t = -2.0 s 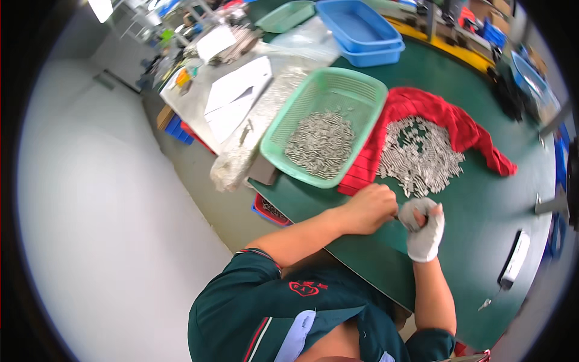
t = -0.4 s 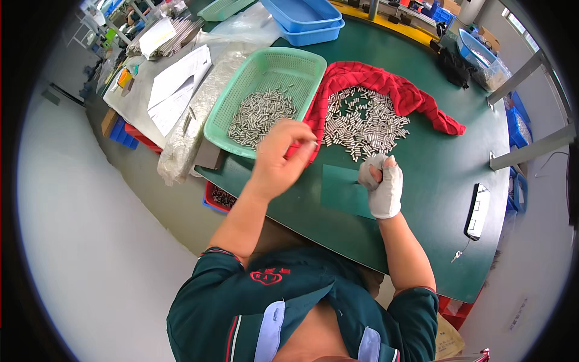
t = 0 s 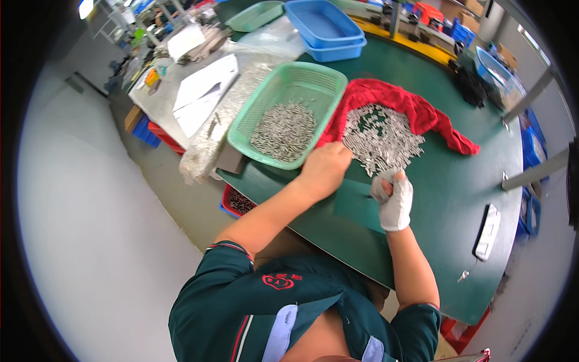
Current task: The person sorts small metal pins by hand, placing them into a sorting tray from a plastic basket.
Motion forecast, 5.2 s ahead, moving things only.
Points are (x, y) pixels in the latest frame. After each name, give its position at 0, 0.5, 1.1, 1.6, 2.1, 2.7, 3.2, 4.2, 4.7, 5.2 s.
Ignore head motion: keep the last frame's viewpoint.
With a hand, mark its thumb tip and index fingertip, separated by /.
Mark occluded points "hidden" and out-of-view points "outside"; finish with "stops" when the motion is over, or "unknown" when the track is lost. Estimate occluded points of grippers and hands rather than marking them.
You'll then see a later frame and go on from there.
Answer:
small metal pin: hidden hidden hidden (346, 176) (350, 186) (348, 187) (346, 188) (350, 195) stops
left hand: (344, 162)/(345, 161) (345, 161)/(347, 157) (347, 165)/(350, 160) (343, 176)/(342, 173) (347, 186)/(345, 182) (341, 188)/(348, 185) (342, 191)/(345, 185) (343, 194)/(345, 191) stops
right hand: (404, 168)/(389, 191) (408, 167)/(395, 191) (408, 167)/(397, 191) (406, 162)/(392, 189) (389, 170)/(381, 190) (399, 163)/(387, 190) (384, 163)/(376, 175) (403, 160)/(383, 186) unknown

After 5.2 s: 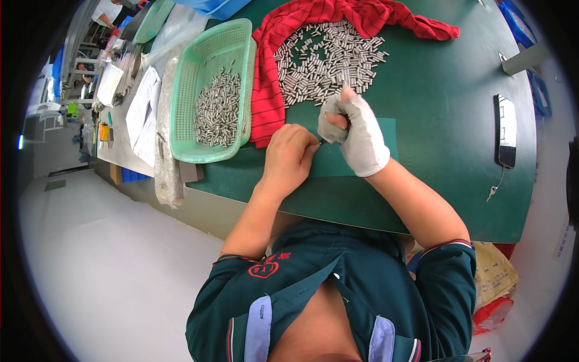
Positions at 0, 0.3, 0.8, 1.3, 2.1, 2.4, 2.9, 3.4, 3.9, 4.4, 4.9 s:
dark metal hand tool: (323, 141) (324, 138) (324, 138) (324, 140) (326, 143) (320, 139) (328, 146) (341, 146) stops
right hand: (341, 88)/(341, 120) (352, 84)/(349, 116) (349, 84)/(347, 118) (347, 83)/(345, 119) (353, 97)/(352, 130) (349, 85)/(347, 119) (358, 93)/(353, 123) (405, 91)/(381, 131) (386, 102)/(372, 139) (381, 103)/(369, 141) (383, 107)/(360, 140)

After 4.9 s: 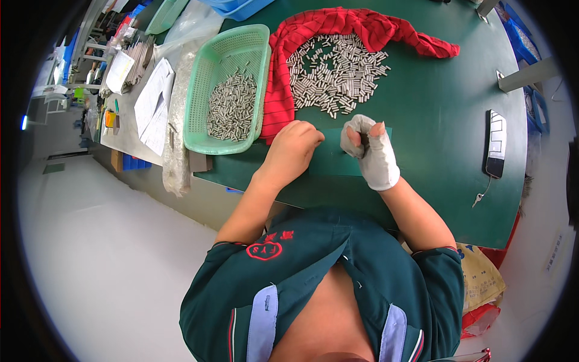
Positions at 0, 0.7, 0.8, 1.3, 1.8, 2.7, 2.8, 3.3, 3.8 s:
dark metal hand tool: (344, 152) (327, 140) (327, 139) (325, 139) (342, 145) (337, 155) (338, 153) (340, 146) (325, 145)
small metal pin: (324, 136) (322, 147) (322, 147) (320, 147) (316, 142) (322, 151) stops
left hand: (317, 142)/(321, 134) (315, 150)/(314, 145) (314, 150)/(314, 145) (315, 151)/(314, 146) (313, 145)/(312, 141) (319, 152)/(316, 150) (318, 151)/(316, 149) (317, 154)/(314, 153) (315, 156)/(312, 153)
right hand: (380, 118)/(359, 145) (369, 97)/(353, 129) (367, 97)/(352, 128) (362, 98)/(349, 128) (362, 107)/(352, 122) (358, 125)/(347, 136) (358, 119)/(350, 136) (384, 99)/(367, 133) (371, 100)/(358, 133)

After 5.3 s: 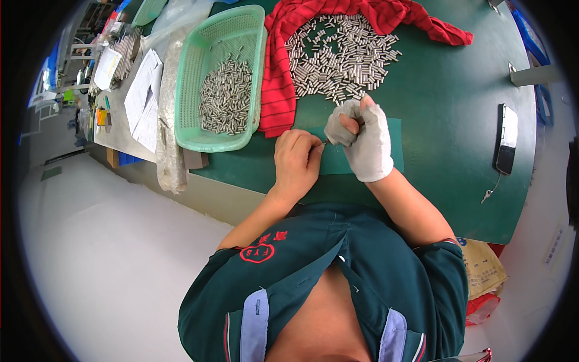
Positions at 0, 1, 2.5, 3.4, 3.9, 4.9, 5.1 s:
dark metal hand tool: (327, 141) (340, 142) (338, 143) (338, 145) (338, 145) (335, 138) (335, 137)
small metal pin: (324, 144) (314, 134) hidden hidden hidden hidden hidden
small metal pin: hidden hidden hidden (313, 120) (316, 127) (325, 140) (325, 139)
left hand: (318, 146)/(316, 145) (310, 137)/(306, 135) (308, 97)/(304, 93) (310, 123)/(308, 120) (313, 129)/(311, 127) (317, 143)/(319, 138) (316, 143)/(319, 137)
right hand: (365, 95)/(356, 130) (371, 96)/(360, 130) (365, 98)/(357, 130) (362, 101)/(355, 131) (363, 104)/(355, 134) (381, 88)/(368, 123) (380, 88)/(367, 123)

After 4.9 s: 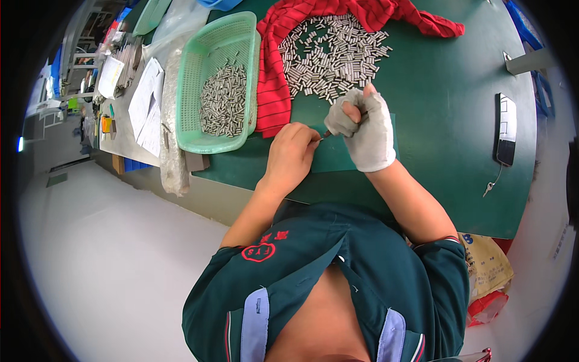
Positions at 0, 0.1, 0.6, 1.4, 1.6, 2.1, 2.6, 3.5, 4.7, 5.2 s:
dark metal hand tool: (327, 134) (328, 133) (326, 135) (323, 140) (320, 139) (332, 132) (328, 136) (326, 139) (338, 129) (342, 126)
small metal pin: (321, 138) (321, 138) (321, 140) (303, 136) (303, 134) (313, 139) (322, 142) (322, 143) hidden hidden
left hand: (313, 142)/(315, 136) (313, 142)/(315, 136) (313, 143)/(314, 138) (296, 136)/(297, 132) (298, 136)/(298, 130) (316, 145)/(321, 140) (316, 145)/(315, 141) (314, 146)/(314, 142) (238, 115)/(235, 112) (324, 92)/(321, 79)
right hand: (370, 83)/(359, 119) (369, 83)/(359, 118) (363, 85)/(355, 119) (357, 102)/(350, 135) (348, 109)/(344, 138) (373, 89)/(362, 121) (369, 83)/(361, 119) (363, 86)/(356, 119) (381, 78)/(372, 113) (385, 75)/(378, 104)

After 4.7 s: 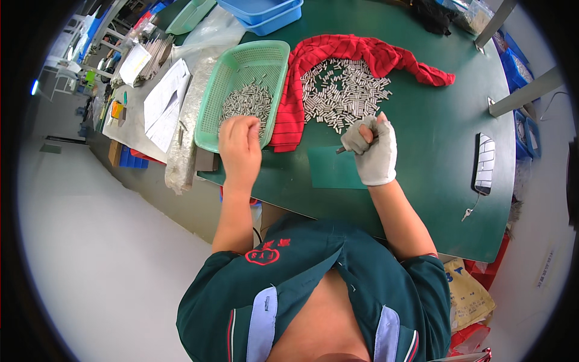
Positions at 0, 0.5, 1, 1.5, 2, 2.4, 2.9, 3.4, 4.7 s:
dark metal hand tool: (341, 150) (345, 150) (340, 158) (339, 154) (339, 155) (338, 154) (335, 154) (333, 155) (330, 159)
small metal pin: hidden hidden hidden (322, 133) (324, 150) (325, 163) (327, 163) hidden (311, 151)
left hand: (259, 126)/(258, 122) (331, 123)/(330, 111) (329, 135)/(326, 133) (315, 134)/(319, 128) (317, 153)/(319, 147) (323, 167)/(326, 156) (319, 166)/(320, 161) unknown
right hand: (380, 112)/(370, 140) (383, 111)/(375, 134) (370, 117)/(365, 139) (371, 114)/(366, 138) (371, 115)/(366, 142) (372, 116)/(370, 139) (370, 116)/(364, 142) (366, 117)/(362, 141) (354, 124)/(348, 151)

